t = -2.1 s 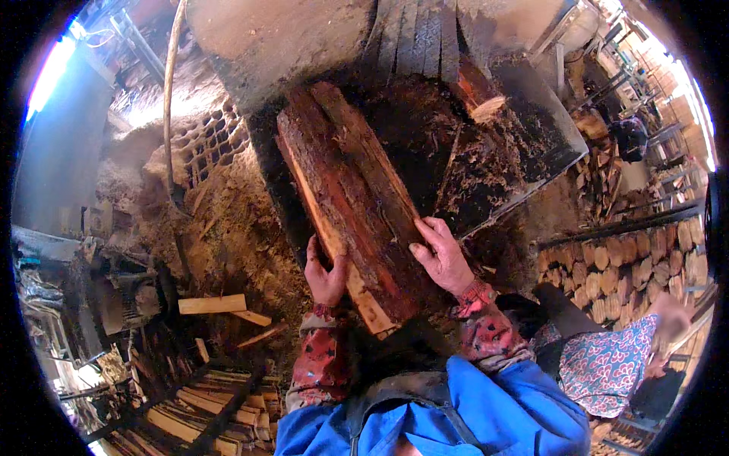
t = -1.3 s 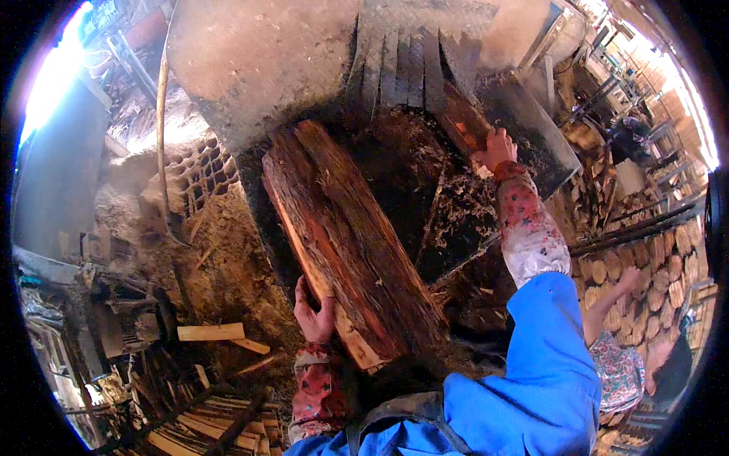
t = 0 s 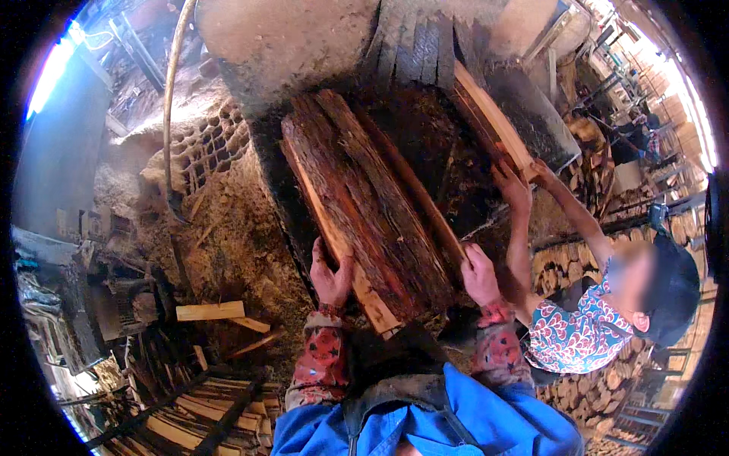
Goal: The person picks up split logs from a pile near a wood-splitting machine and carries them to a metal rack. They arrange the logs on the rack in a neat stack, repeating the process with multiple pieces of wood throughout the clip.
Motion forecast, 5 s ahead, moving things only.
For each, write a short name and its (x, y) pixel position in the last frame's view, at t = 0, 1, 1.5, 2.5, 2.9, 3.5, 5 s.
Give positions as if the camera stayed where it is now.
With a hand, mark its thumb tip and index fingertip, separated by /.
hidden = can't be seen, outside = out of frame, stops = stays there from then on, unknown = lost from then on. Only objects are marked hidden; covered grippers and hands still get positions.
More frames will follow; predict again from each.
narrow reddish bark slab: (412, 185) (406, 153) (407, 168) hidden hidden hidden hidden
thin pale wood slab: hidden (504, 144) (500, 154) (430, 136) (395, 154) (404, 152) hidden
right hand: (462, 257)/(463, 247) (437, 239)/(444, 225) (527, 194)/(536, 186) (466, 211)/(472, 209) (435, 212)/(438, 204) (422, 237)/(431, 217) (418, 236)/(429, 218)

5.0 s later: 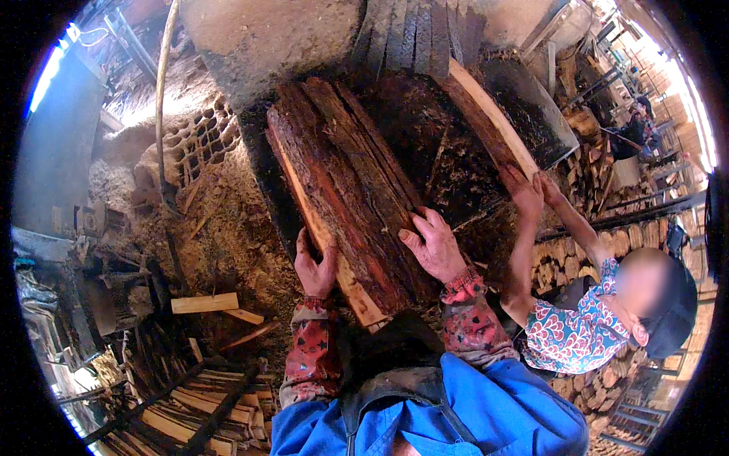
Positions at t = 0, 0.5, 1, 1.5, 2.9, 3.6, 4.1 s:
large bundle of bark-covered slabs: (346, 196) (347, 198) (352, 197) (352, 197) (339, 197) (338, 196) (330, 236)
flat pale wood slab: hidden (488, 142) (487, 146) (478, 181) (358, 152) (360, 146) (349, 187)
left hand: (330, 240)/(310, 226) (329, 241)/(307, 227) (327, 241)/(309, 227) (323, 241)/(305, 227) (323, 242)/(301, 227) (329, 228)/(305, 224) (318, 286)/(308, 282)
right hand: (400, 236)/(413, 216) (430, 219)/(438, 202) (510, 189)/(519, 183) (484, 225)/(489, 223) (407, 219)/(413, 203) (383, 180)/(389, 171) (380, 235)/(387, 217)

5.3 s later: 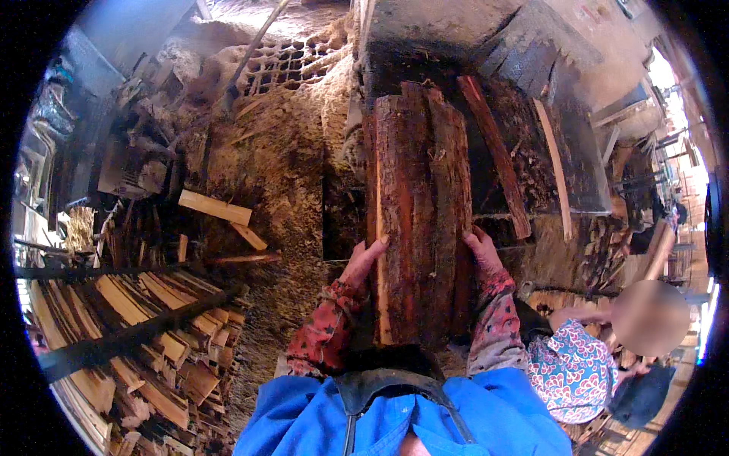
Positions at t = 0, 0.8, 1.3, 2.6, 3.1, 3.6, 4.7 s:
large bundle of bark-covered slabs: (421, 211) (419, 207) (406, 208) outside outside outside outside
left hand: (388, 237)/(388, 237) (401, 237)/(402, 227) (401, 263)/(387, 238) (565, 444)/outside outside outside outside
right hand: (466, 233)/(461, 229) (464, 199)/(440, 198) (452, 195)/(435, 191) (546, 423)/(520, 430) outside outside outside

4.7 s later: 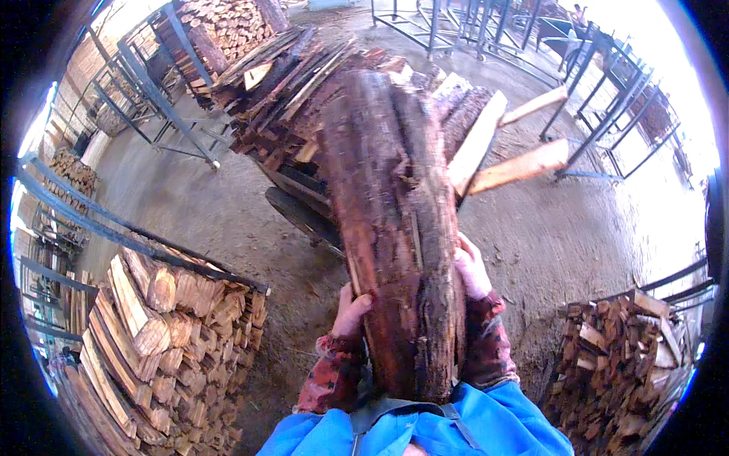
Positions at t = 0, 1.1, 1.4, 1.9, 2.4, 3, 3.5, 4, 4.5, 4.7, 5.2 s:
large bundle of bark-covered slabs: (396, 228) (391, 108) (395, 101) (395, 101) (395, 101) (395, 101) (395, 101) (395, 101) hidden hidden hidden
left hand: (369, 297)/(373, 279) (377, 93)/(355, 74) (362, 87)/(348, 75) (345, 219)/(344, 214) (345, 300)/(339, 303) (429, 318)/(420, 314) (434, 404)/(429, 396) (456, 414)/(450, 408) (476, 429)/(473, 423) (471, 446)/(468, 440) outside
right hand: (451, 250)/(443, 232) (397, 110)/(416, 108) (401, 117)/(417, 111) (416, 272)/(423, 263) (409, 405)/(404, 410) (388, 413)/(384, 412) (373, 446)/(370, 442) outside outside outside outside

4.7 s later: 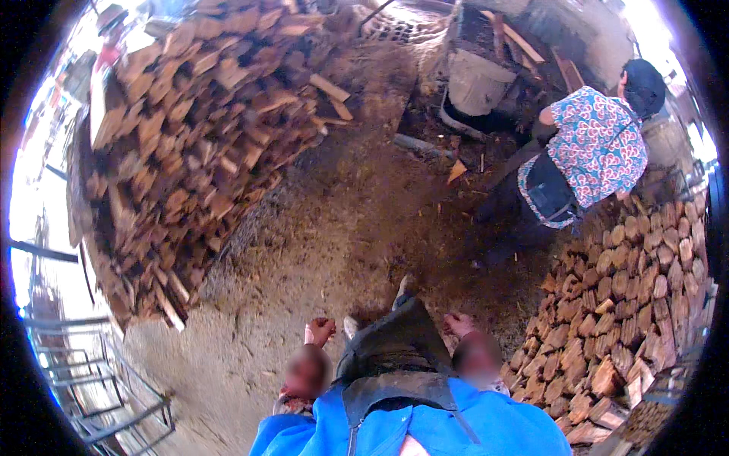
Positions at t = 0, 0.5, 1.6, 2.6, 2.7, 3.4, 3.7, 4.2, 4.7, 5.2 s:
small bundle of bark and pale slabs: (510, 40) (510, 40) (510, 40) (510, 40) (510, 40) (487, 40) (487, 54) (483, 54) (468, 49) (466, 52)
left hand: (334, 320)/(334, 325) (344, 271)/(345, 279) (379, 111)/(375, 120) (441, 40)/(440, 44) (442, 37)/(441, 41) (462, 29)/(457, 30) (470, 29)/(463, 31) (474, 25)/(468, 26) (450, 21)/(446, 23) (455, 15)/(450, 19)
right hand: (447, 313)/(446, 315) (461, 251)/(462, 256) (471, 137)/(471, 146) (469, 64)/(473, 70) (469, 61)/(473, 66) (483, 18)/(487, 18) (498, 19)/(507, 21) (485, 29)/(501, 34) (462, 24)/(475, 22) (499, 46)/(512, 44)

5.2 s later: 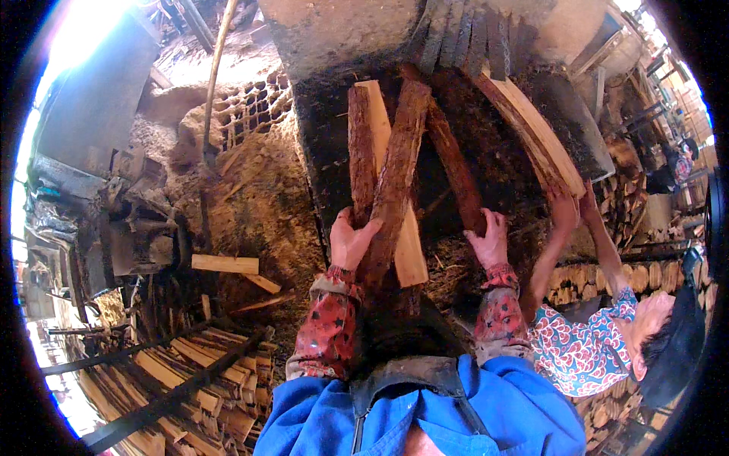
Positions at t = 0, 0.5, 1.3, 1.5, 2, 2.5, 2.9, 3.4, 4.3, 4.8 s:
curved brown bark slab: (452, 157) (438, 187) (388, 145) (376, 151) (349, 147) (353, 168) (364, 188) (367, 209) (359, 132) (334, 179)
long curved pale wood slab: hidden hidden hidden (463, 174) (463, 174) (463, 174) (463, 174) (463, 174) (437, 177) (427, 179)
left hand: (378, 218)/(365, 207) (388, 206)/(380, 199) (391, 195)/(380, 192) (393, 200)/(383, 194) (397, 202)/(377, 195) (399, 199)/(374, 196) (397, 202)/(370, 198) (394, 214)/(374, 205) (391, 200)/(370, 196) (381, 212)/(360, 212)
right hand: (468, 231)/(486, 208) (444, 233)/(464, 206) (391, 252)/(408, 229) (389, 257)/(405, 233) (400, 268)/(414, 254) (416, 276)/(428, 268) (421, 289)/(433, 280) (434, 312)/(443, 305) (445, 251)/(463, 229) (420, 298)/(449, 272)

